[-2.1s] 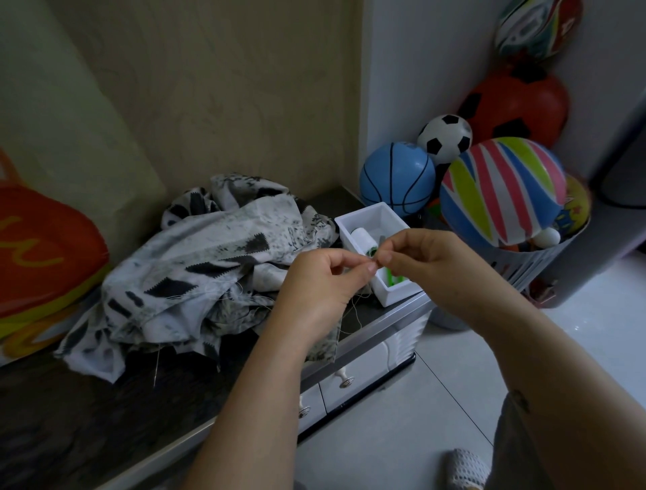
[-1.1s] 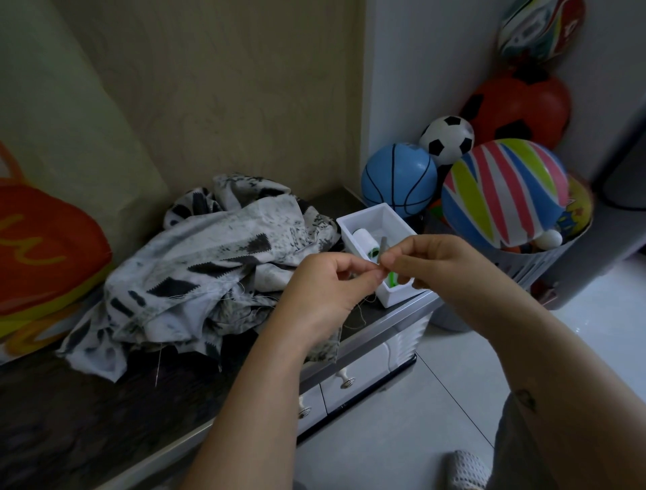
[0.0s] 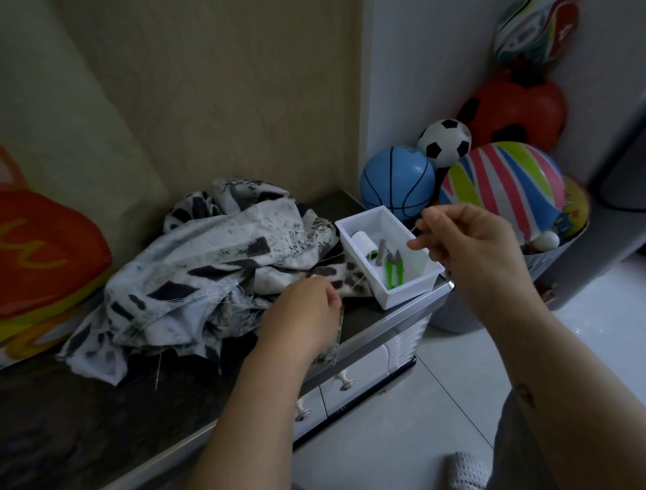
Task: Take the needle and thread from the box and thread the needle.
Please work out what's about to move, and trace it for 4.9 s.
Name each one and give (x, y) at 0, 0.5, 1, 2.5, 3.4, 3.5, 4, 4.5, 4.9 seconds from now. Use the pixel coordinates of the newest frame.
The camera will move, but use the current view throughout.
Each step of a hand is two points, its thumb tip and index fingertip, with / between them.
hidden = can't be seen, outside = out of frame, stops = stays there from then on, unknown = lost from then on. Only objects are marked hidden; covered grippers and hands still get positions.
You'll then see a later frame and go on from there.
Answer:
sewing needle with white thread: (378, 253) (380, 238) (381, 245) (375, 258) (373, 258) (371, 260) (375, 274) (372, 256) (364, 256)
left hand: (337, 292)/(342, 298) (371, 236)/(387, 257) (380, 238)/(394, 249) (370, 252)/(383, 279) (364, 252)/(379, 276) (365, 255)/(382, 281) (373, 262)/(380, 292) (364, 246)/(378, 260) (359, 240)/(377, 256)
right hand: (426, 209)/(420, 216) (385, 229)/(385, 234) (380, 236)/(384, 244) (377, 259)/(368, 252) (373, 259)/(364, 252) (373, 262)/(364, 255) (371, 278)/(372, 276) (382, 250)/(373, 254) (362, 254)/(362, 266)

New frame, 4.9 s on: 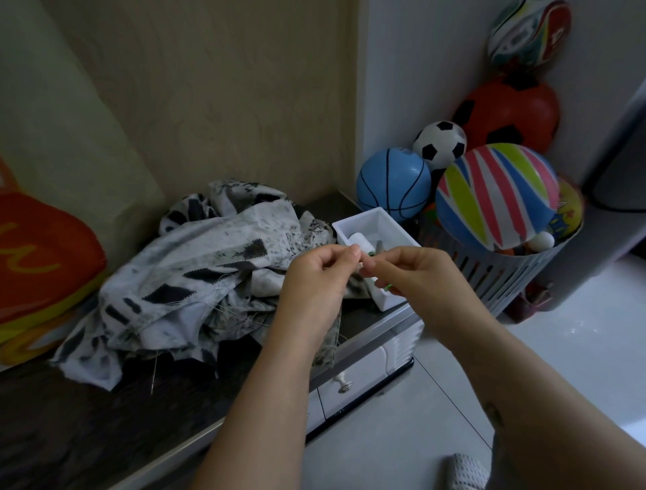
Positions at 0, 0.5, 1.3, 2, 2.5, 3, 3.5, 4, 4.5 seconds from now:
sewing needle with white thread: (361, 258) (364, 261) (365, 254) (369, 249) (367, 249) (374, 243) (368, 249) (376, 253) (360, 246)
left hand: (356, 242)/(375, 258) (361, 251)/(362, 268) (361, 246)/(374, 258) (360, 239)/(376, 249) (360, 238)/(367, 243) (359, 237)/(371, 249) (363, 236)/(376, 244) (371, 249)/(386, 255) (361, 245)/(368, 245)
right hand: (360, 256)/(360, 268) (368, 273)/(367, 274) (371, 260)/(368, 267) (377, 248)/(374, 253) (364, 252)/(362, 264) (387, 234)/(384, 234) (370, 246)/(370, 250) (381, 246)/(379, 249) (379, 247)/(366, 241)

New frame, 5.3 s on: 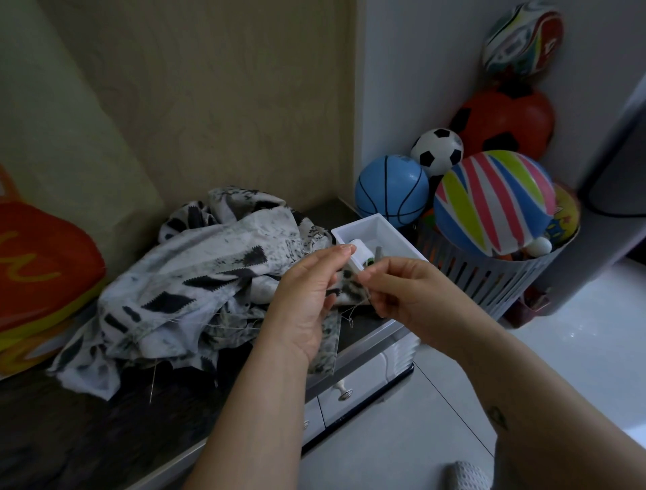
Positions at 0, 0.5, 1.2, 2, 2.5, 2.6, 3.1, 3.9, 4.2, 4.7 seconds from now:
sewing needle with white thread: (356, 270) (361, 274) (373, 261) (361, 262) (361, 262) (361, 262) (373, 270) (382, 344) (381, 349) (382, 338)
left hand: (352, 245)/(357, 245) (360, 249)/(371, 249) (372, 260)/(377, 257) (368, 249)/(371, 248) (360, 249)/(362, 245) (360, 250)/(361, 245) (383, 277)/(387, 276) (386, 359)/(394, 359) (389, 364)/(394, 363) (382, 352)/(391, 351)
right hand: (355, 279)/(359, 286) (360, 285)/(364, 293) (375, 252)/(371, 257) (368, 265)/(358, 272) (371, 269)/(362, 273) (372, 269)/(362, 272) (371, 266)/(362, 260) (375, 342)/(362, 339) (373, 346)/(364, 343) (376, 332)/(369, 333)

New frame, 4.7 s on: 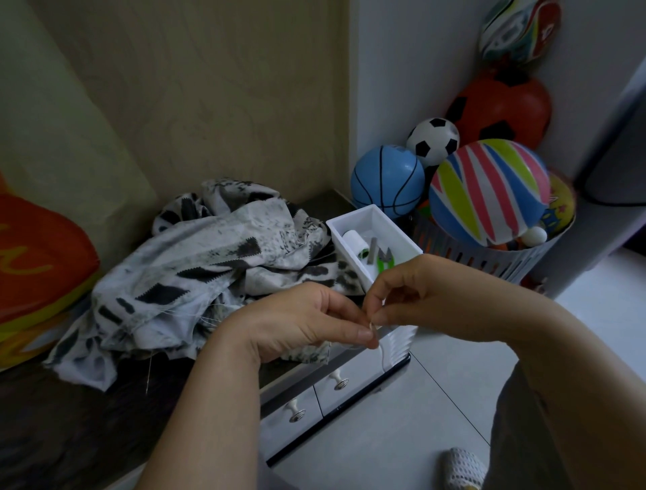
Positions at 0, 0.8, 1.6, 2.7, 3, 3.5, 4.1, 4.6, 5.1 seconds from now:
sewing needle with white thread: (372, 325) (351, 262) (351, 251) (361, 256) (358, 247) (363, 245) (371, 236) (365, 200) (398, 202)
left hand: (373, 340)/(382, 338) (350, 261)/(353, 257) (321, 235)/(328, 225) (354, 250)/(357, 252) (324, 242)/(329, 236) (352, 242)/(358, 245) (293, 240)/(310, 266) (187, 133)/(211, 179) (214, 74)/(245, 122)
right hand: (367, 320)/(360, 321) (348, 267)/(349, 275) (363, 254)/(369, 260) (366, 260)/(368, 265) (374, 251)/(377, 258) (376, 246)/(376, 255) (458, 192)/(453, 192) (488, 205)/(483, 220) (520, 245)/(513, 236)

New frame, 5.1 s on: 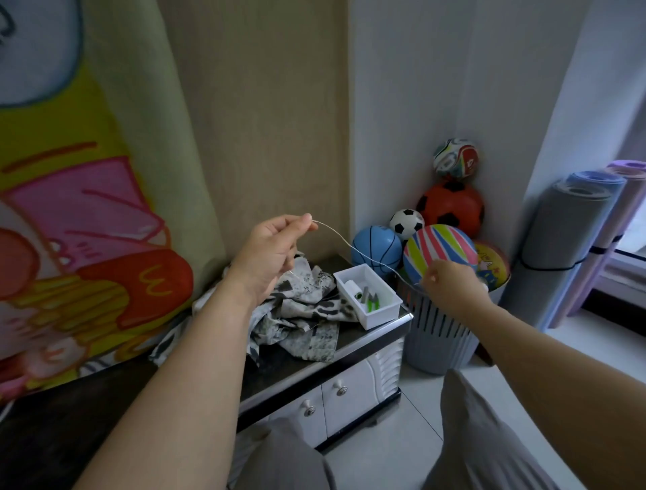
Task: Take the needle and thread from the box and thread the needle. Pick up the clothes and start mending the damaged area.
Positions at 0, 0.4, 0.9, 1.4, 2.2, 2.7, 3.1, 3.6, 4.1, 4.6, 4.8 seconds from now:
sewing needle with white thread: (363, 254) (351, 234) (350, 232) (363, 241) (330, 224) (349, 227) (317, 312) (306, 284) (282, 242) (302, 249) (310, 252)
black-and-white patterned garment: (279, 310) (279, 310) (279, 310) (279, 310) (279, 310) (279, 310) (252, 301) (246, 293) (242, 299) (259, 314) (260, 309)
left hand: (309, 217)/(316, 229) (346, 222)/(350, 236) (302, 248)/(309, 259) (272, 201)/(273, 201) (325, 204)/(325, 209) (273, 264)/(274, 261) (245, 308)/(229, 283) (226, 261)/(234, 277) (247, 243)/(232, 270) (216, 250)/(218, 271) (231, 242)/(240, 258)
right hand: (429, 278)/(428, 275) (348, 240)/(337, 247) (375, 215)/(373, 231) (367, 238)/(370, 254) (327, 222)/(328, 219) (350, 233)/(348, 232) (287, 292)/(287, 290) (281, 252)/(280, 258) (275, 251)/(276, 255) (340, 295)/(341, 297) (305, 270)/(302, 262)

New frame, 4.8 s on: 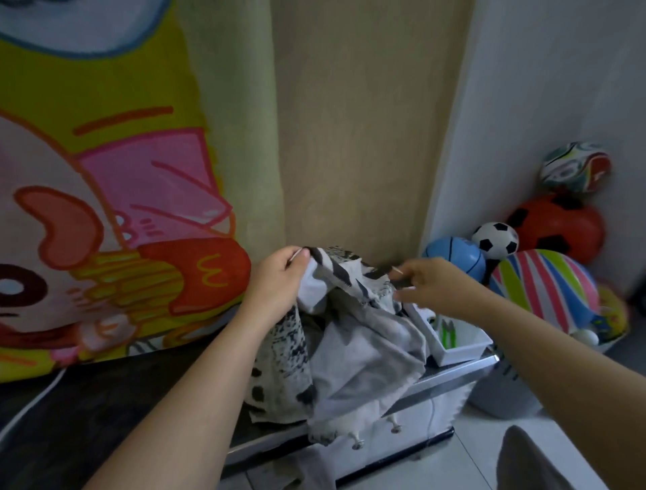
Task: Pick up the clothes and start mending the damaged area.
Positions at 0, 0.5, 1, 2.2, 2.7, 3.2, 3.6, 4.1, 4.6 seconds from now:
sewing needle with white thread: (398, 271) (384, 252) hidden (438, 268) (444, 241) (417, 237) (377, 219) (350, 218) (344, 237)
black-and-white patterned garment: (336, 338) (334, 343) (356, 307) (362, 315) (367, 309) (351, 297) (335, 344) (316, 345) (325, 337)
left hand: (307, 246)/(314, 265) (270, 295)/(274, 294) (370, 189)/(377, 165) (408, 287)/(420, 311) (404, 290)/(419, 295) (317, 155)/(324, 163) (328, 200)/(339, 206) (313, 208)/(340, 208) (319, 197)/(348, 201)
right hand: (390, 293)/(385, 281) (369, 266)/(374, 273) (427, 225)/(423, 227) (429, 270)/(429, 280) (433, 248)/(432, 255) (391, 258)/(399, 270) (339, 232)/(341, 223) (340, 227)/(322, 202) (330, 218)/(322, 209)

